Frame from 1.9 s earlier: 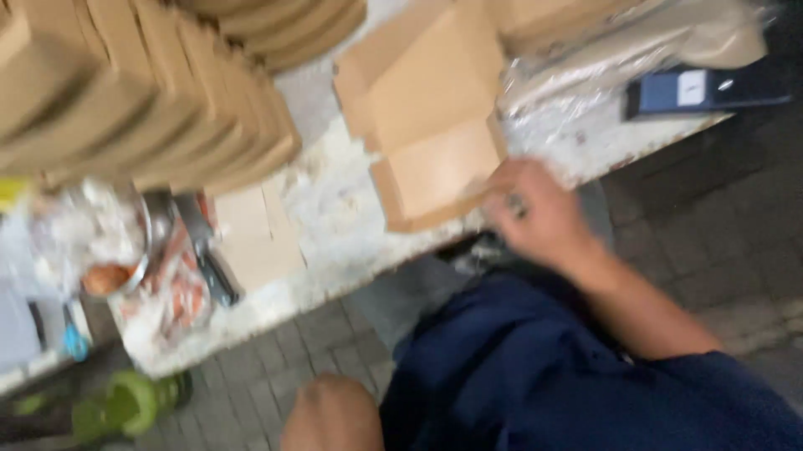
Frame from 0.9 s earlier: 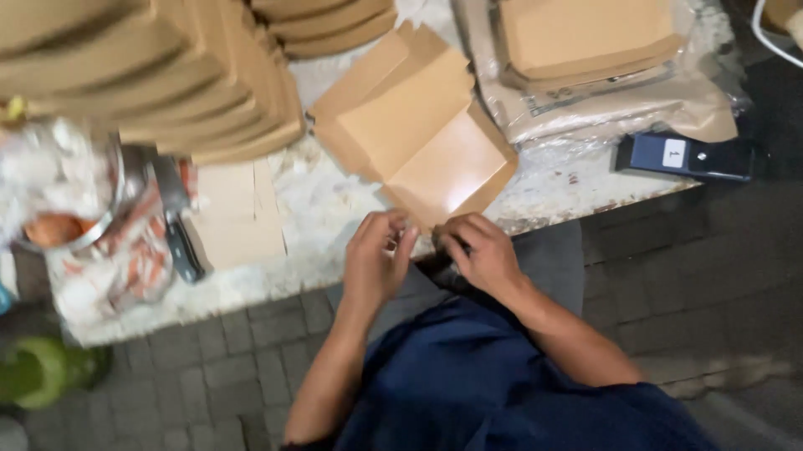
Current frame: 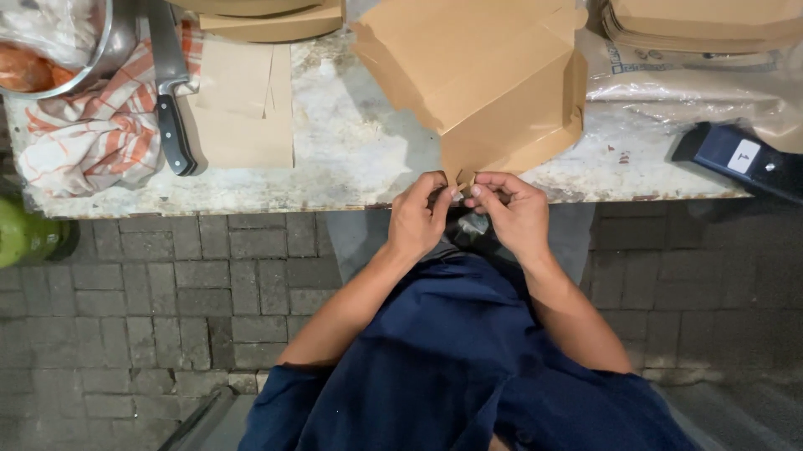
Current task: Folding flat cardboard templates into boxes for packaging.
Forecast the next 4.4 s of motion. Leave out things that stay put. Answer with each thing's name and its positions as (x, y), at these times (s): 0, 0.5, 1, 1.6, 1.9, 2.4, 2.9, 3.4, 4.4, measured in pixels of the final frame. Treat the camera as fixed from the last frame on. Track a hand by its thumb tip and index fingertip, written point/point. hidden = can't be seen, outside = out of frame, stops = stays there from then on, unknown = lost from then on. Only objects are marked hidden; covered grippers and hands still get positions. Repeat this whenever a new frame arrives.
brown cardboard box template: (479, 83) (480, 86) (480, 82) (447, 93) (449, 92) (459, 76) (451, 106) (458, 109) (535, 115)
left hand: (452, 187)/(449, 186) (461, 190)/(454, 191) (472, 186)/(454, 182) (441, 162)/(434, 143) (495, 172)/(495, 149) (495, 126)/(496, 119) (436, 150)/(450, 144) (453, 158)/(438, 139) (485, 205)/(500, 190)
right hand: (475, 187)/(478, 178) (471, 188)/(472, 181) (467, 218)/(474, 174) (520, 169)/(541, 135) (510, 151)/(534, 115) (539, 146)/(564, 111) (489, 172)/(484, 164) (482, 175)/(476, 159) (494, 168)/(511, 156)

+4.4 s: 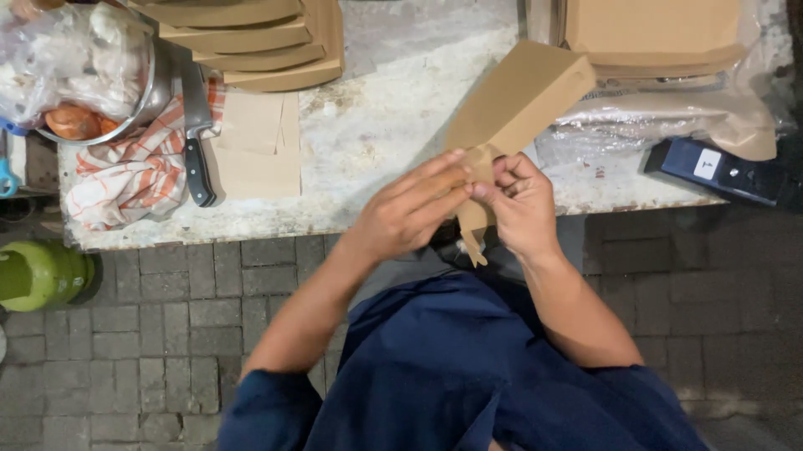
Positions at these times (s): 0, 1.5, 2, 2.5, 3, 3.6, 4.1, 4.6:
brown cardboard box template: (502, 132) (494, 134) (441, 123) (429, 136) (408, 118) (409, 129) (410, 132) (417, 125)
left hand: (461, 207)/(473, 192) (474, 196)/(421, 121) (374, 148)/(361, 124) (494, 168)/(466, 133) (466, 124)/(468, 122) (469, 133)/(474, 128) (471, 137)/(472, 139) (470, 155)/(465, 151)
right hand: (476, 183)/(491, 172) (483, 185)/(470, 168) (525, 166)/(532, 148) (487, 159)/(486, 135) (471, 172)/(468, 141) (457, 188)/(489, 140) (444, 193)/(487, 162) (482, 168)/(494, 160)

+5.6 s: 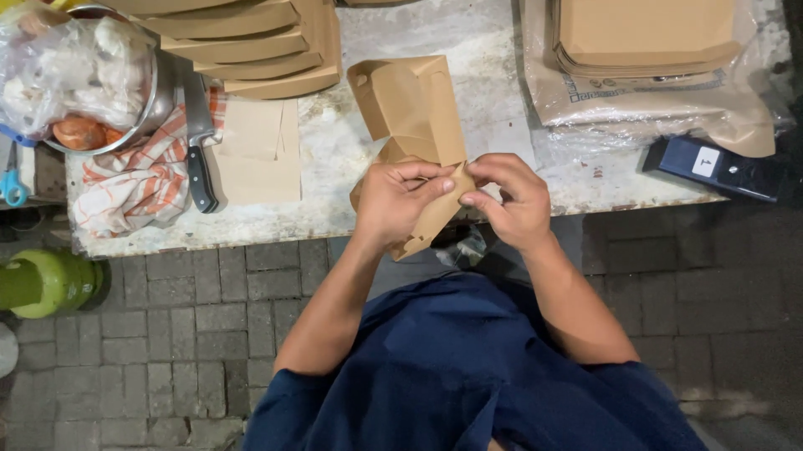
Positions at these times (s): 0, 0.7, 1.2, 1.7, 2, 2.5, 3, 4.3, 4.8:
brown cardboard box template: (414, 144) (421, 116) (409, 126) (392, 144) (428, 131) (458, 146) (486, 159) (461, 152) outside
left hand: (453, 179)/(450, 170) (443, 162)/(437, 135) (448, 172)/(445, 148) (458, 175)/(463, 169) (470, 190)/(489, 147) (392, 154)/(337, 94) (436, 218)/(442, 163) (469, 225)/(439, 167) (36, 36)/outside
right hand: (461, 194)/(472, 168) (465, 194)/(480, 187) (475, 177)/(494, 183) (490, 172)/(507, 156) (496, 165)/(512, 125) (524, 162)/(526, 133) (535, 180)/(550, 122) (479, 252)/(483, 145) (488, 198)/(494, 169)

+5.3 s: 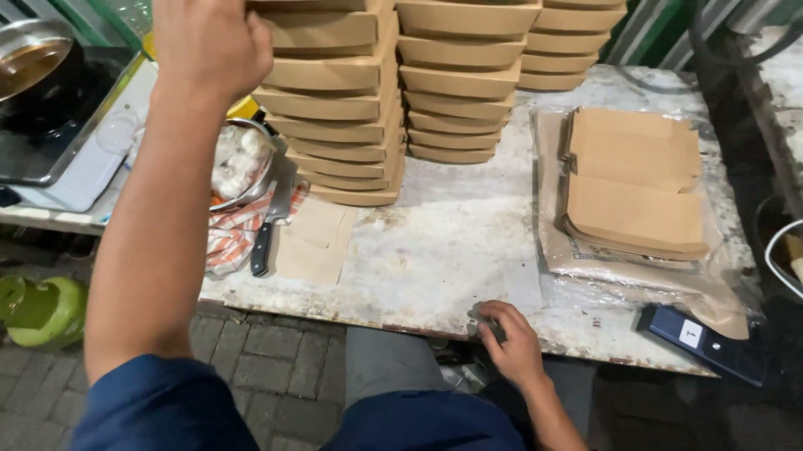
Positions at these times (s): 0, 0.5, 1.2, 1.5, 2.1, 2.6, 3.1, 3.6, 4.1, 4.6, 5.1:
brown cardboard box template: (634, 178) (634, 178) (640, 180) (647, 171) (627, 208) (507, 236) (481, 235) (483, 239) (480, 236) (502, 242) (528, 237)
left hand: (249, 27)/(234, 25) (549, 247)/(549, 231) (580, 229)/(574, 231) (581, 214)/(581, 214) (504, 244)/(518, 244) (520, 339)/(520, 325) (493, 318)/(497, 315) (494, 318)/(498, 319) (492, 313)/(499, 300) (443, 280)/(421, 252) (477, 299)/(480, 291)
right hand: (483, 323)/(478, 312) (474, 322)/(475, 316) (483, 320)/(481, 318) (483, 319)/(484, 319) (552, 316)/(540, 301) (545, 302)/(542, 290) (509, 316)/(519, 297) (501, 319)/(514, 301) (501, 318)/(501, 314) (529, 315)/(541, 315) (484, 323)/(489, 315)

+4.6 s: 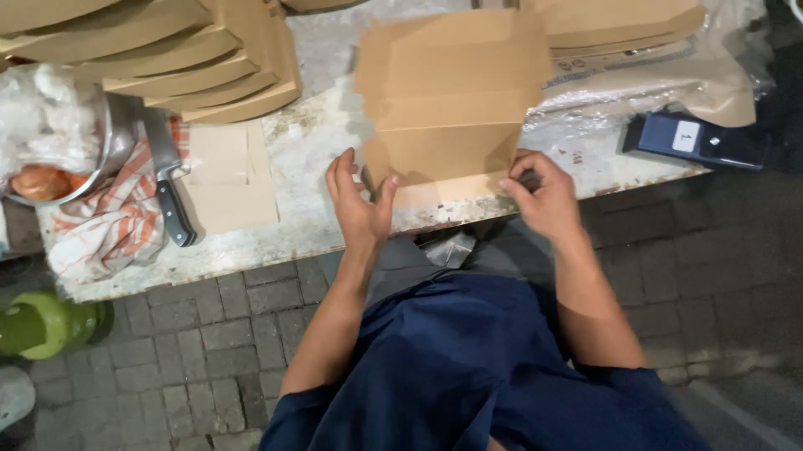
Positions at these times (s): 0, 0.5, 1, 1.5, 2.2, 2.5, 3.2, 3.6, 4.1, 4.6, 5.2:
brown cardboard box template: (449, 106) (477, 95) (488, 90) (487, 94) (450, 109) (412, 116) (389, 129) (411, 150) (416, 146) (475, 131) (501, 113)
left hand: (396, 177)/(357, 153) (439, 187)/(440, 177) (457, 195)/(451, 172) (463, 203)/(456, 183) (374, 180)/(369, 158) (443, 178)/(430, 156) (402, 202)/(391, 194) (401, 189)/(389, 176) (416, 202)/(411, 189) (433, 221)/(441, 211) (476, 245)/(481, 222)
right hand: (504, 179)/(517, 175) (456, 210)/(458, 200) (470, 198)/(473, 188) (467, 196)/(468, 191) (544, 179)/(557, 158) (500, 176)/(506, 152) (447, 164)/(444, 162) (447, 196)/(445, 197) (457, 190)/(454, 190) (457, 202)/(474, 181) (494, 165)/(507, 158)

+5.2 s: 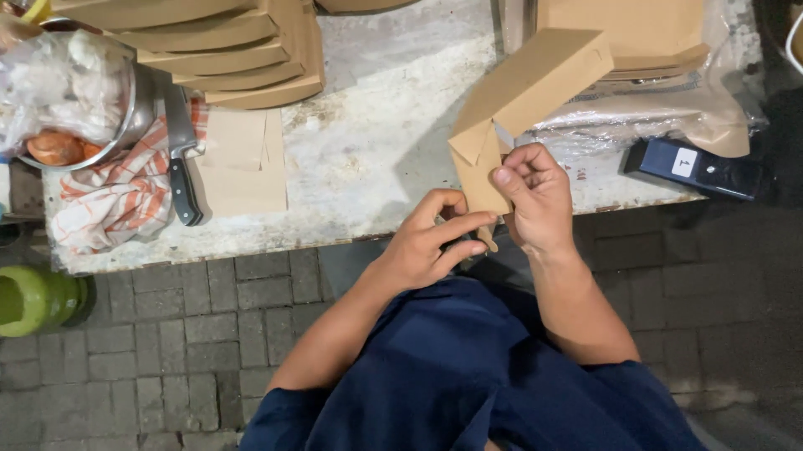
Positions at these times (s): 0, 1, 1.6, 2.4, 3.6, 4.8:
brown cardboard box template: (514, 119) (499, 116) (426, 146) (406, 144) (391, 145) (418, 202)
left hand: (482, 240)/(490, 217) (455, 195)/(450, 191) (376, 183)/(353, 151) (461, 215)/(450, 204) (423, 169)/(422, 162) (441, 198)/(425, 174)
right hand: (502, 170)/(515, 164) (473, 187)/(484, 182) (506, 219)/(508, 212) (467, 201)/(470, 169) (456, 209)/(448, 205) (466, 202)/(454, 207)

